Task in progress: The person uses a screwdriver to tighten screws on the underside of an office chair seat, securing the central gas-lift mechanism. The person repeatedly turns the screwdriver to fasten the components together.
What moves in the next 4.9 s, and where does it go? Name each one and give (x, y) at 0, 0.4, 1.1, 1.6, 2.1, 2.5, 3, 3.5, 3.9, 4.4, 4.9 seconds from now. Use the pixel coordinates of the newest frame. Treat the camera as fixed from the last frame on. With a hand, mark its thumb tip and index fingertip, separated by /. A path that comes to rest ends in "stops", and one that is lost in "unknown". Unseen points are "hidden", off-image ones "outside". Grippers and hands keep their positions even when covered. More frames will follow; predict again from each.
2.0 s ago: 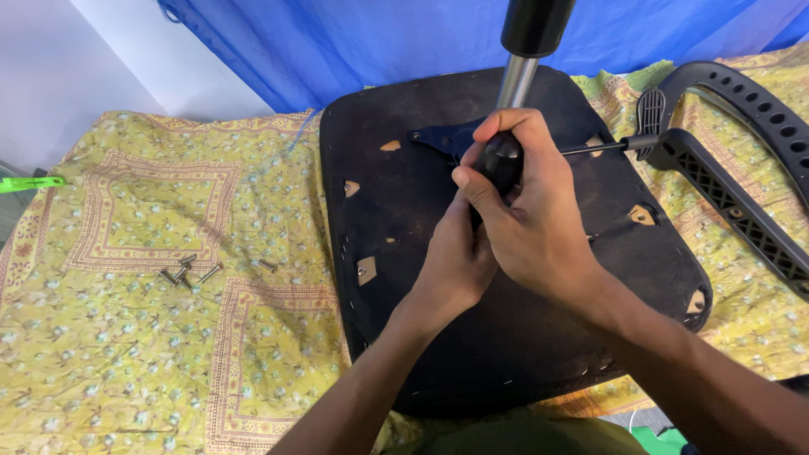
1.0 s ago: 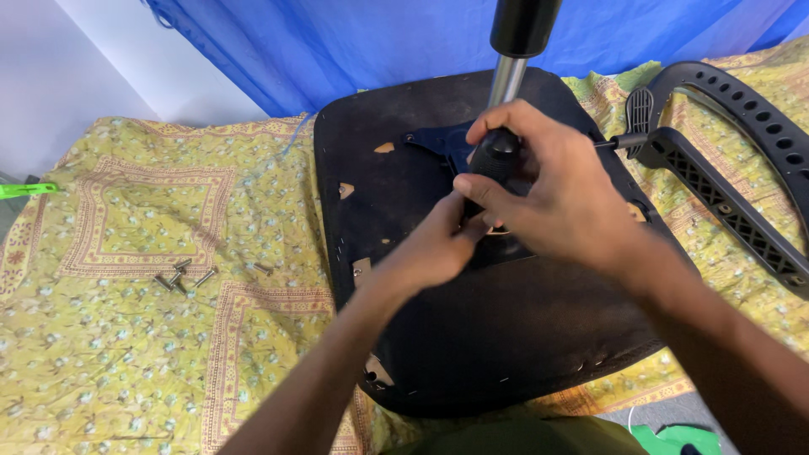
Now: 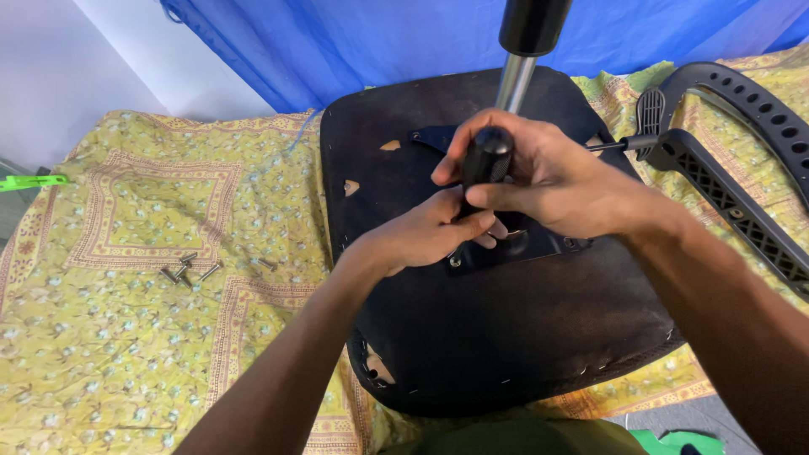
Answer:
left hand: (488, 215)/(495, 217) (497, 220)/(486, 187) (492, 221)/(495, 201) (490, 215)/(495, 218) (505, 204)/(492, 184) (502, 219)/(497, 222) (506, 209)/(499, 195) (497, 211)/(495, 210) (511, 203)/(499, 195) (493, 207)/(494, 204) (508, 211)/(508, 202)
right hand: (467, 197)/(453, 157) (450, 183)/(475, 135) (448, 188)/(465, 142) (461, 195)/(448, 156) (447, 183)/(471, 142) (477, 199)/(462, 169) (456, 171)/(483, 138) (459, 181)/(455, 147) (459, 167)/(489, 129) (455, 180)/(454, 142) (454, 178)/(480, 137)

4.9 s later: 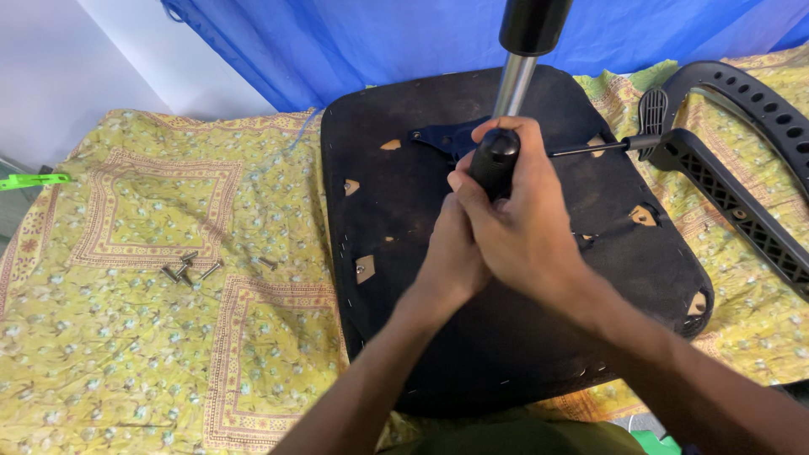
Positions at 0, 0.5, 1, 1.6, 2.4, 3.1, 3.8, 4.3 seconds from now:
left hand: (511, 210)/(511, 201) (503, 207)/(505, 197) (498, 210)/(494, 191) (502, 209)/(494, 189) (506, 205)/(495, 198) (493, 207)/(486, 182) (493, 204)/(493, 186) (495, 215)/(499, 205)
right hand: (457, 177)/(483, 135) (454, 181)/(468, 141) (445, 182)/(467, 140) (446, 182)/(496, 134) (457, 182)/(488, 127) (459, 175)/(480, 125) (460, 189)/(458, 138) (461, 207)/(461, 151)

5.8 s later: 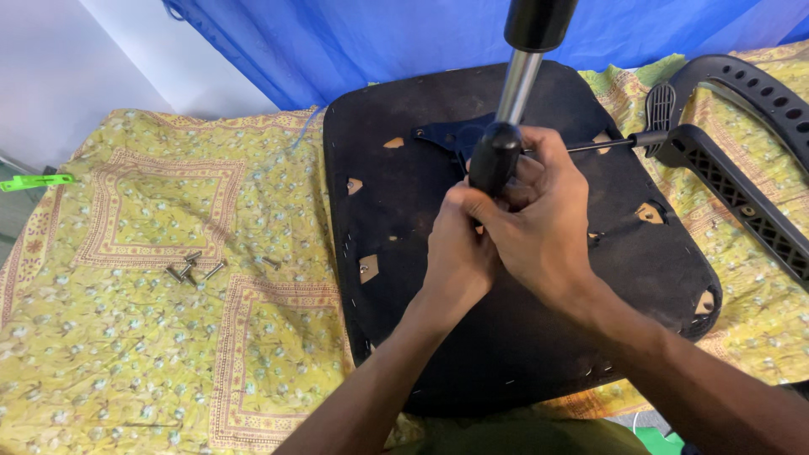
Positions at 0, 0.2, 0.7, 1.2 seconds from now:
black-handled screwdriver: (490, 164) (500, 169) (515, 162) (483, 154)
left hand: (506, 205)/(487, 198) (513, 214)/(513, 207) (510, 218)/(503, 186) (495, 203)/(496, 200)
right hand: (460, 194)/(497, 147) (462, 196)/(483, 125) (466, 166)/(503, 141) (467, 178)/(467, 131)

